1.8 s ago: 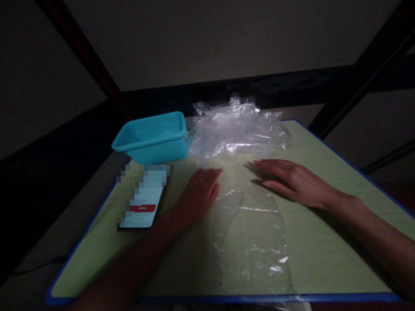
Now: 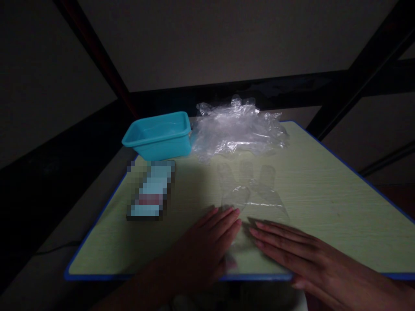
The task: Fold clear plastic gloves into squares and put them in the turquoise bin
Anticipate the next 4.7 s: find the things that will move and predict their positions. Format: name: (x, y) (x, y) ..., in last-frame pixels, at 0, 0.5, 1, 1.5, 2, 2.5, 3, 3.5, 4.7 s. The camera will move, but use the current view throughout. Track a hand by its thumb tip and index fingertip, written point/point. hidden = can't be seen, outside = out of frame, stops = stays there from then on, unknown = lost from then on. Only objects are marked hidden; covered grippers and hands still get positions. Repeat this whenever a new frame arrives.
clear plastic glove: (253, 220) (253, 220) (254, 220) (253, 219) (254, 213) (251, 191) (251, 185) (248, 185) (244, 181)
left hand: (236, 263)/(243, 225) (229, 232)/(238, 221) (230, 231)/(237, 221) (231, 231)/(237, 222) (230, 212)/(240, 213) (228, 192)/(231, 202) (228, 181)/(227, 190) (227, 182)/(227, 190) (222, 193)/(221, 174)
right hand: (282, 285)/(252, 245) (285, 288)/(255, 245) (277, 245)/(253, 220) (271, 245)/(245, 217) (273, 228)/(246, 210) (264, 189)/(249, 192) (262, 183)/(262, 178) (261, 182)/(261, 176) (263, 180)/(264, 167)

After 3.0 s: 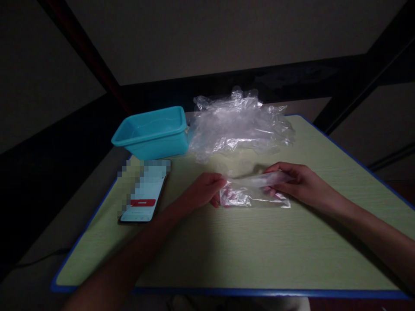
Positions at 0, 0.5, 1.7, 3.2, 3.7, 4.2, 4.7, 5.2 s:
clear plastic glove: (253, 187) (249, 186) (245, 182) (246, 185) stops
left hand: (228, 183)/(226, 192) (226, 184)/(226, 192) (220, 195)/(220, 174) (247, 238)/(248, 196) (247, 241)/(254, 204) (247, 244)/(249, 196) (237, 216)/(237, 206) (238, 216)/(237, 206)
right hand: (265, 186)/(264, 180) (264, 184)/(264, 177) (266, 181)/(267, 166) unknown

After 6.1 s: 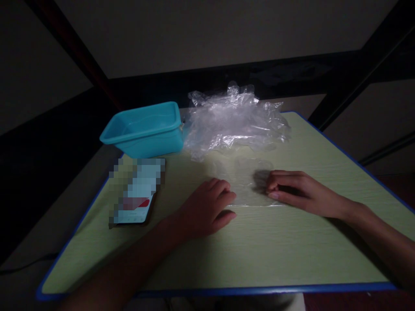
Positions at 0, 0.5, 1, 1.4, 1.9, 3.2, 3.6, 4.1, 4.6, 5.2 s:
clear plastic glove: (245, 183) (246, 183) (246, 183) (246, 183) (247, 184) (269, 205) (266, 223) (243, 214) (245, 207) (235, 205)
left hand: (234, 214)/(233, 205) (231, 207)/(229, 209) (231, 206)/(229, 209) (228, 206)/(227, 210) (228, 207)/(229, 207) (228, 215)/(243, 222) (224, 183)/(221, 187) (217, 184)/(216, 178) (208, 175)/(205, 166) (200, 170)/(198, 159)
right hand: (269, 195)/(274, 201) (274, 200)/(280, 203) (276, 200)/(276, 201) (282, 205)/(278, 204) (287, 205)/(268, 207) (320, 196)/(323, 198) (303, 180)/(302, 163) (263, 190)/(257, 182) (269, 187)/(266, 187) (287, 235)/(268, 222)

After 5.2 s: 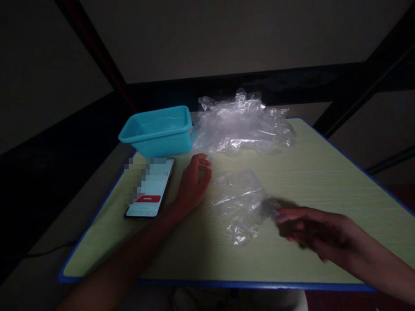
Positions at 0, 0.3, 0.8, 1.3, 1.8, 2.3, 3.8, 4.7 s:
clear plastic glove: (242, 204) (240, 205) (240, 206) (243, 204) (240, 199) (240, 188) (236, 186) (238, 189)
left hand: (209, 170)/(208, 160) (212, 173)/(213, 164) (212, 175)/(216, 168) (236, 232)/(235, 217) (227, 225)/(230, 210) (218, 201)/(217, 210) (216, 190)/(213, 187) (217, 194)/(214, 189)
right hand: (292, 233)/(274, 221) (289, 221)/(275, 218) (274, 211)/(249, 207) (275, 220)/(251, 209) (269, 207)/(251, 205) (254, 180)/(267, 191) (255, 173)/(253, 170) (260, 173)/(255, 169)

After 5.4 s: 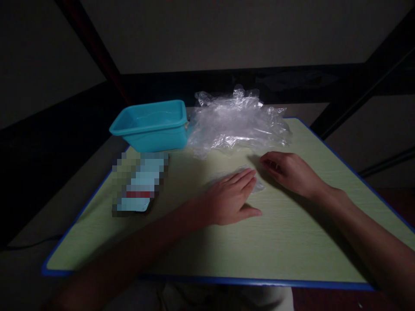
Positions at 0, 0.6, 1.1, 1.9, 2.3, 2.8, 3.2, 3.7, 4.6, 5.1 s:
right hand: (266, 166)/(259, 169) (261, 167)/(255, 171) (256, 178)/(245, 169) (255, 191)/(242, 170) (255, 191)/(244, 168) (255, 190)/(243, 168) (256, 190)/(243, 168) (257, 190)/(243, 168) (250, 176)/(240, 169) (254, 174)/(251, 175)

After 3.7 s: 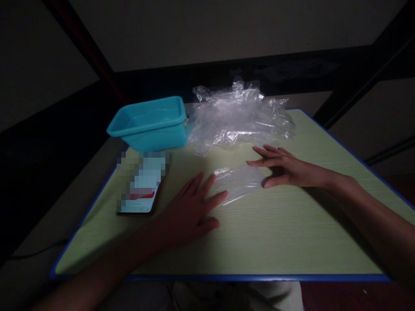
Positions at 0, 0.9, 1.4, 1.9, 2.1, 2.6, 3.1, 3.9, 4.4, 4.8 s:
clear plastic glove: (238, 183) (239, 182) (243, 183) (240, 183) (240, 183) (239, 181) (244, 180) (253, 204) (234, 181) (237, 177)
left hand: (218, 224)/(227, 195) (220, 182)/(225, 183) (219, 183)/(225, 185) (231, 198)/(233, 199) (232, 197)/(233, 200) (232, 198)/(234, 199) (234, 198)/(237, 186) (254, 198)/(252, 205) (231, 177)/(229, 186) (229, 175)/(226, 180)
right hand: (262, 185)/(247, 163) (254, 171)/(244, 165) (259, 169)/(256, 170) (261, 197)/(252, 195) (264, 193)/(251, 195) (267, 183)/(259, 188) (273, 174)/(267, 176) (248, 169)/(242, 160) (239, 180)/(243, 176) (238, 180)/(250, 180)

